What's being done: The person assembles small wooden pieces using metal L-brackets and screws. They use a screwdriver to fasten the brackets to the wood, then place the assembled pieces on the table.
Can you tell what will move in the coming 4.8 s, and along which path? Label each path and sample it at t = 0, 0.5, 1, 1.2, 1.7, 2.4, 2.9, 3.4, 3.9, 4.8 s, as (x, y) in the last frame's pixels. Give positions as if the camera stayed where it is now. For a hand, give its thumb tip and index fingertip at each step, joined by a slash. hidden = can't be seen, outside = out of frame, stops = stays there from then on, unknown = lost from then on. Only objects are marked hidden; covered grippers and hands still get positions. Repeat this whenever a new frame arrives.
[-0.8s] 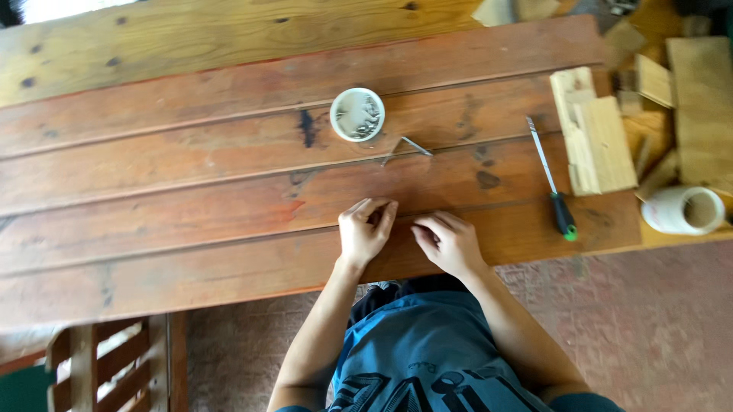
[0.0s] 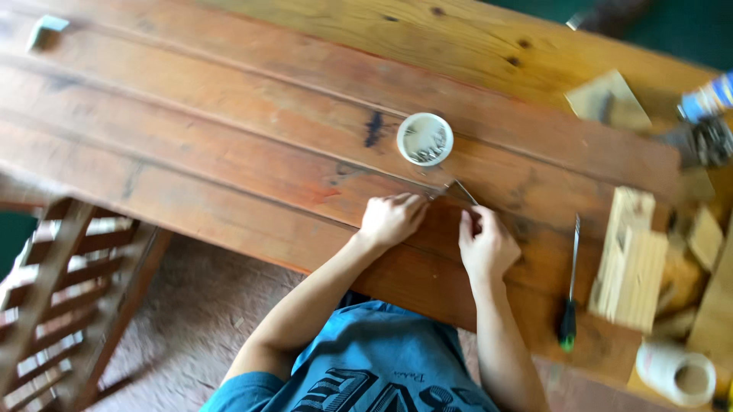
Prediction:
metal L-bracket: (455, 182) (451, 185) (352, 206) (241, 229) (28, 252) outside outside (16, 21) (20, 18) (32, 20)
left hand: (426, 208)/(421, 204) (441, 215)/(428, 202) (336, 228)/(338, 226) (227, 249)/(232, 256) (46, 277)/(43, 273) outside outside (19, 55)/(20, 49) (29, 56)/(18, 37) (25, 50)/(26, 46)
right hand: (469, 214)/(475, 209) (477, 198)/(481, 187) (384, 216)/(387, 213) (286, 232)/(294, 232) (76, 245)/(76, 245) (3, 120)/(3, 122) (27, 60)/(22, 57) (48, 28)/(44, 29) (45, 20)/(42, 8) (56, 25)/(55, 21)

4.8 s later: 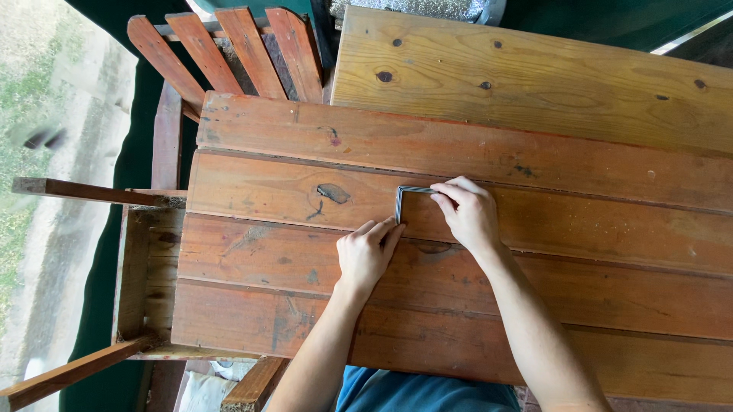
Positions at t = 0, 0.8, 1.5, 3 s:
left hand: (402, 228)/(396, 222) (406, 232)/(397, 224) (434, 291)/(429, 281) (715, 395)/(702, 386)
right hand: (435, 193)/(431, 188) (441, 197)/(438, 188) (507, 281)/(507, 274) outside

